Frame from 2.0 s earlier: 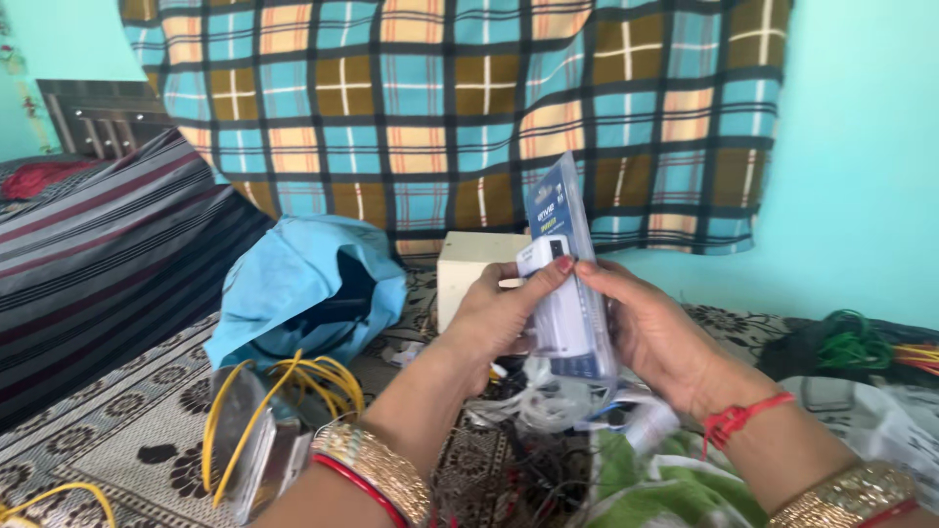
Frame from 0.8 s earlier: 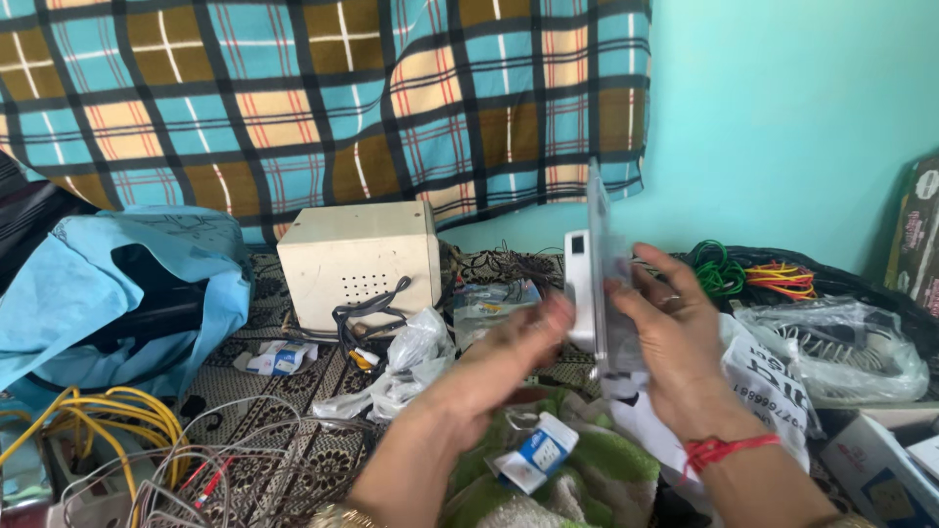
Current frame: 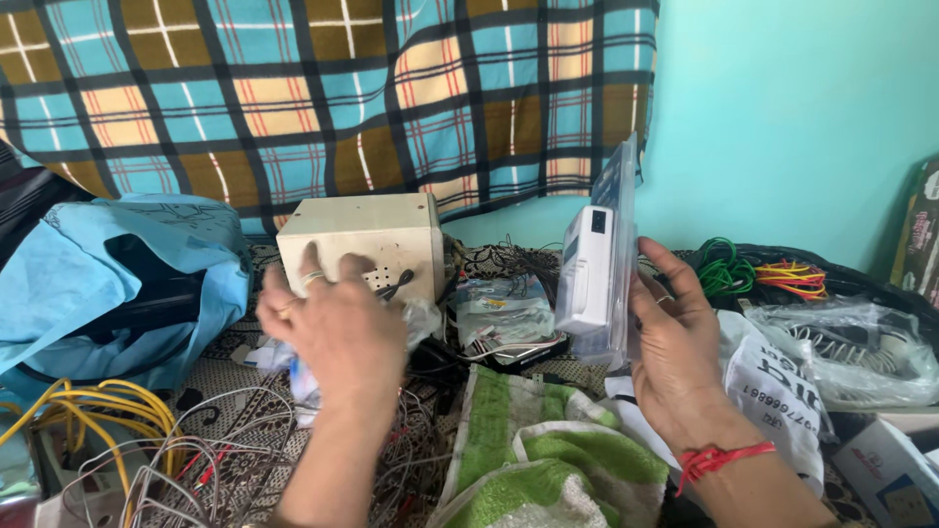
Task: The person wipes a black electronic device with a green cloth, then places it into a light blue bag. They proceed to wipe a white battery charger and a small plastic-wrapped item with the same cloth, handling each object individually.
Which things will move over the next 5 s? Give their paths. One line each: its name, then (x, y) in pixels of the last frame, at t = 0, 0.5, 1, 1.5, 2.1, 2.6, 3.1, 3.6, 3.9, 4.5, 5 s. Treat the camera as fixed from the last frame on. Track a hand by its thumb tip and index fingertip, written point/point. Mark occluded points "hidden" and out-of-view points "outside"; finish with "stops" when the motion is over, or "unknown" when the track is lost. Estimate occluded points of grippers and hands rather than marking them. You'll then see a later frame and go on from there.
white battery charger: (588, 270) (539, 295) (549, 307) (517, 309) (485, 323) (475, 323) (501, 319) (550, 330) (580, 342) (580, 322) (561, 318)
clear blister pack with blue card: (609, 261) (563, 278) (579, 271) (538, 277) (544, 286) (548, 306) (555, 313) (533, 292) (560, 304) (560, 293) (537, 310)
small blue and white carton: (304, 378) (189, 381) stops
left hand: (394, 284)/(363, 265) (607, 334)/(521, 288) (562, 317)/(549, 303) (478, 292)/(531, 299) (484, 310)/(512, 312) (460, 314)/(503, 314) (508, 311)/(507, 305) (542, 322)/(482, 297) (522, 322)/(520, 305) (518, 326)/(521, 297) (537, 355)/(528, 310)
right hand: (633, 285)/(642, 248) (590, 310)/(593, 261) (600, 294)/(590, 258) (557, 309)/(569, 265) (545, 338)/(582, 302) (594, 308)/(599, 292) (611, 308)/(630, 297) (595, 307)/(590, 281) (616, 318)/(615, 282) (585, 317)/(616, 271) (587, 318)/(598, 285)

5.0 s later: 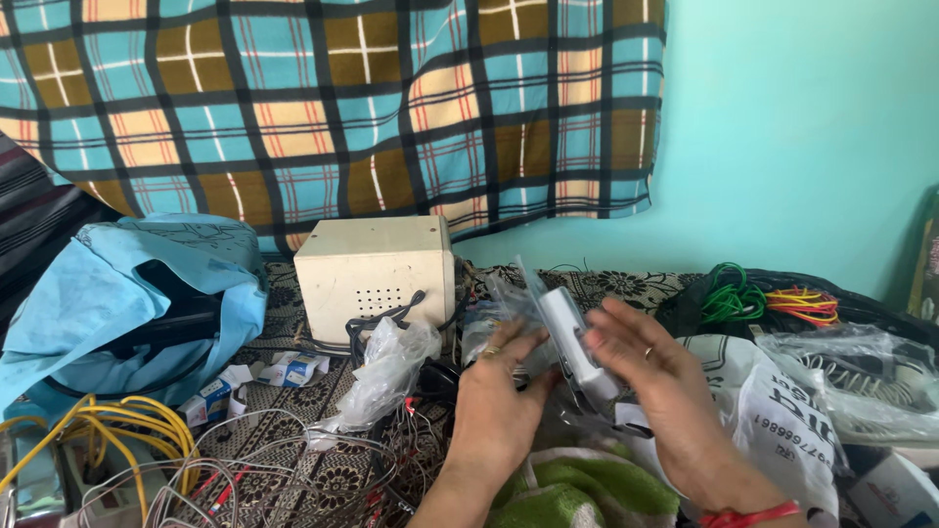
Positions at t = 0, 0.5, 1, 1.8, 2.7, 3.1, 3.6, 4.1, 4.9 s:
white battery charger: (575, 340) (580, 342) (576, 345) (531, 331) (530, 350) (513, 350) (515, 311) (565, 339) (577, 348)
clear blister pack with blue card: (555, 334) (563, 323) (551, 317) (611, 303) (607, 324) stops
green and white cloth: (580, 484) (580, 484) (580, 484) (580, 484) (580, 484) (573, 485) (547, 356) (590, 370) (618, 422)
left hand: (551, 377)/(542, 332) (532, 375)/(526, 337) (514, 356)/(496, 331) (515, 334)/(504, 335) (482, 309)/(540, 317) (466, 313)/(517, 313) (496, 318)/(550, 327) (578, 318)/(575, 322) (530, 282)/(567, 286)
right hand: (601, 340)/(611, 307) (586, 361)/(631, 308) (592, 358)/(622, 308) (612, 341)/(657, 299) (639, 361)/(650, 348) (569, 476)/(573, 453) (559, 377)/(565, 317) (634, 305)/(605, 305) (665, 332)/(628, 348)

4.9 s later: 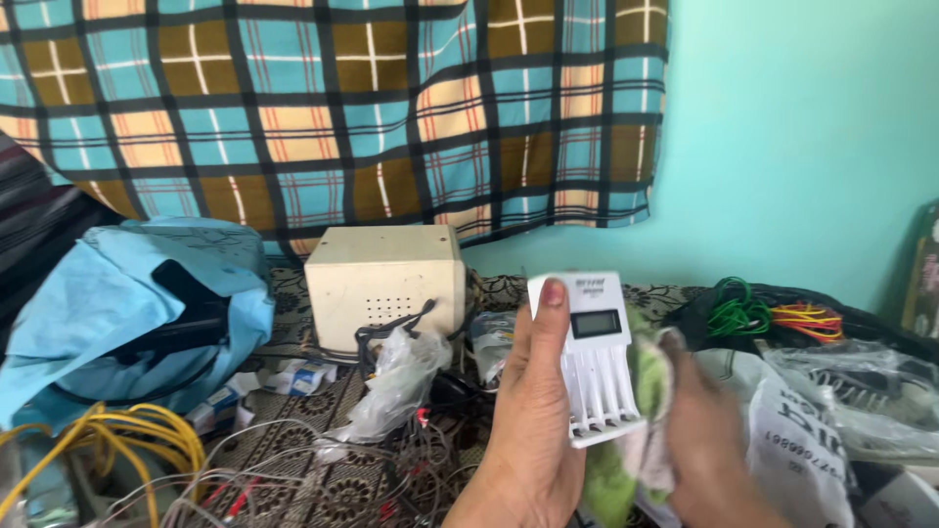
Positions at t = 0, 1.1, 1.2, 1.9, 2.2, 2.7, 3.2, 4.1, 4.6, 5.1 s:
white battery charger: (593, 356) (589, 374) (567, 362) (540, 347) (540, 350) (540, 355) (572, 405) (546, 375) (502, 358) (587, 360)
green and white cloth: (634, 433) (606, 490) (589, 484) (658, 376) (499, 336) (551, 303) (585, 392) (589, 440) (574, 447) (664, 389)
left hand: (547, 289)/(581, 293) (533, 301)/(572, 329) (502, 294)/(546, 318) (460, 293)/(517, 288) (507, 330)/(549, 313) (485, 294)/(546, 302) (524, 304)/(587, 334) (454, 310)/(521, 289) (407, 321)/(471, 282) (547, 325)/(563, 353)
right hand: (675, 340)/(637, 356) (647, 338)/(594, 357) (629, 360)/(581, 362) (738, 321)/(681, 302) (542, 397)/(519, 336) (570, 369)/(565, 304) (612, 325)/(594, 297) (607, 332)/(582, 373) (566, 379)/(548, 389) (687, 321)/(668, 337)

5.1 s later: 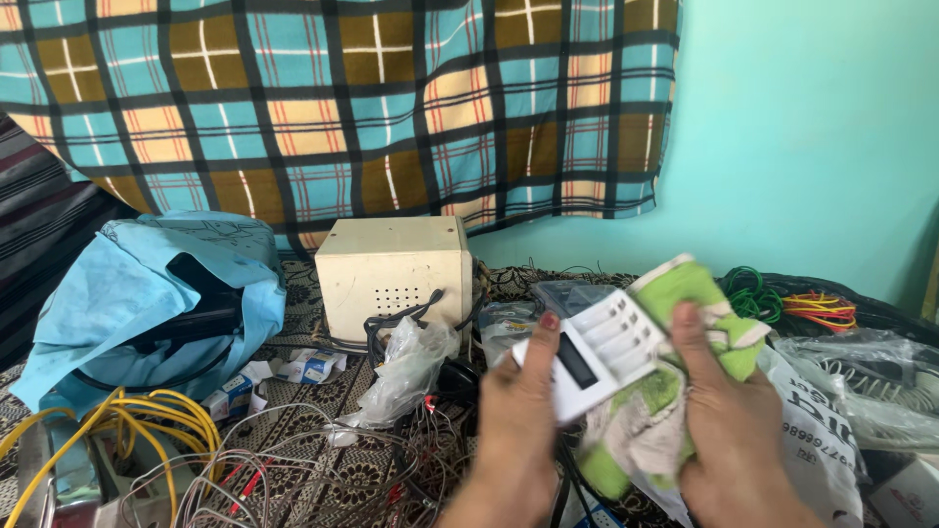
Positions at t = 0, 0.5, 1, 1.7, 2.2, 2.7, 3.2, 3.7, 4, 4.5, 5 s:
white battery charger: (591, 353) (549, 309) (587, 329) (590, 321) (577, 320) (520, 309) (532, 327) (535, 322) (524, 321) (527, 311) (537, 315)
clear blister pack with blue card: (575, 302) (575, 302) (575, 302) (575, 302) (575, 302) (575, 302) (614, 322) (625, 326) (597, 318) (604, 321) (608, 325)
green and white cloth: (668, 381) (565, 345) (617, 345) (617, 408) (625, 430) (600, 453) (616, 452) stops
left hand: (551, 318)/(568, 346) (510, 320)/(526, 323) (546, 331)/(551, 328) (536, 316)/(527, 312) (527, 306)/(541, 298) (484, 299)/(503, 295) (502, 328)/(517, 326) (502, 326)/(509, 325) (502, 323)/(503, 324) (499, 320)/(514, 329) (512, 320)/(518, 330)
right hand: (691, 314)/(673, 331) (554, 382)/(549, 348) (580, 376)/(588, 329) (600, 403)/(605, 381) (638, 361)/(622, 339) (606, 403)/(591, 391) (612, 352)/(660, 317) (672, 317)/(681, 323) (635, 329)/(657, 328) (611, 340)/(648, 342) (650, 335)/(666, 344)

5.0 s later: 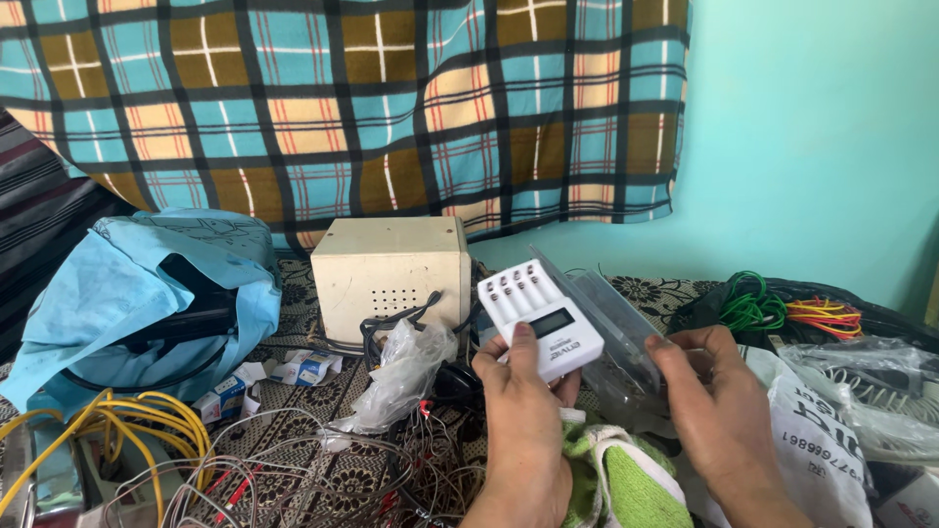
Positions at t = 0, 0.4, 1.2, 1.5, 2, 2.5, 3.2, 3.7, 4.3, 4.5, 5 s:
white battery charger: (540, 320) (555, 342) (564, 331) (577, 322) (583, 345) (572, 356) (587, 367) (592, 358) (576, 342) (580, 345) (574, 333)
clear blister pack with blue card: (613, 331) (612, 325) (623, 315) (623, 312) (622, 318) (600, 323) (585, 331) (589, 330) (577, 327) (580, 330) (565, 311)
left hand: (514, 326)/(519, 335) (540, 338)/(528, 350) (539, 336)/(544, 357) (544, 335)/(554, 357) (571, 340)/(545, 355) (559, 342)/(534, 358) (552, 357)/(552, 355) (599, 395)/(549, 340) (587, 394)/(542, 367) (561, 384)/(545, 370) (576, 336)/(519, 334)
right hand: (657, 342)/(674, 351) (660, 342)/(681, 343) (671, 338)/(663, 323) (659, 341)/(657, 331) (662, 334)/(656, 340) (649, 349)/(650, 338) (629, 355)/(633, 337) (633, 350)/(637, 340) (592, 376)/(621, 346) (581, 380)/(620, 357) (574, 393)/(626, 339)

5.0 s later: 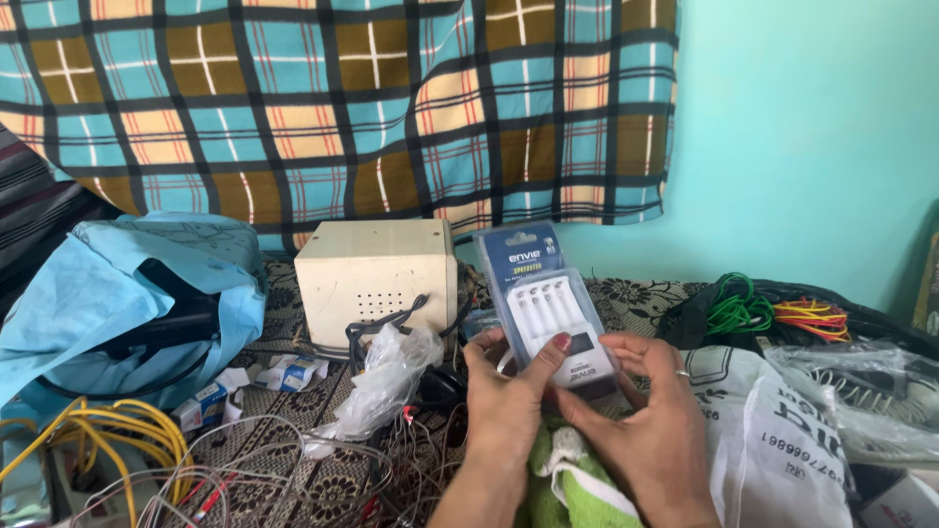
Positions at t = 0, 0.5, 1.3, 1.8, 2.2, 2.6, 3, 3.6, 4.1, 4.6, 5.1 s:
white battery charger: (560, 333) (563, 332) (535, 322) (539, 339) (629, 385) (585, 368) (587, 362) (548, 363) (519, 364) (527, 346) (535, 329)
clear blister pack with blue card: (546, 311) (550, 295) (516, 292) (531, 285) (625, 344) (612, 346) (611, 332) (538, 335) (531, 327) (559, 308) (563, 290)
green and white cloth: (575, 478) (575, 478) (576, 472) (582, 335) (700, 400) (667, 392) (668, 370) (612, 382) (609, 400) (617, 413) (584, 425)
left hand: (562, 336)/(507, 334) (576, 343)/(525, 328) (540, 323)/(482, 297) (549, 322)/(503, 280) (602, 336)/(565, 296) (558, 324)/(536, 280) (661, 373)/(538, 308) (515, 297)/(503, 314) (527, 290)/(523, 298) (538, 286)/(550, 296) (564, 304)/(513, 304)
right hand: (560, 393)/(612, 339) (550, 403)/(617, 341) (602, 454)/(604, 413) (578, 362)/(574, 300) (675, 346)/(663, 315) (681, 356)/(653, 339) (660, 351)/(655, 308) (617, 331)/(593, 321) (614, 343)/(598, 319) (608, 330)/(615, 312) (577, 360)/(576, 291)

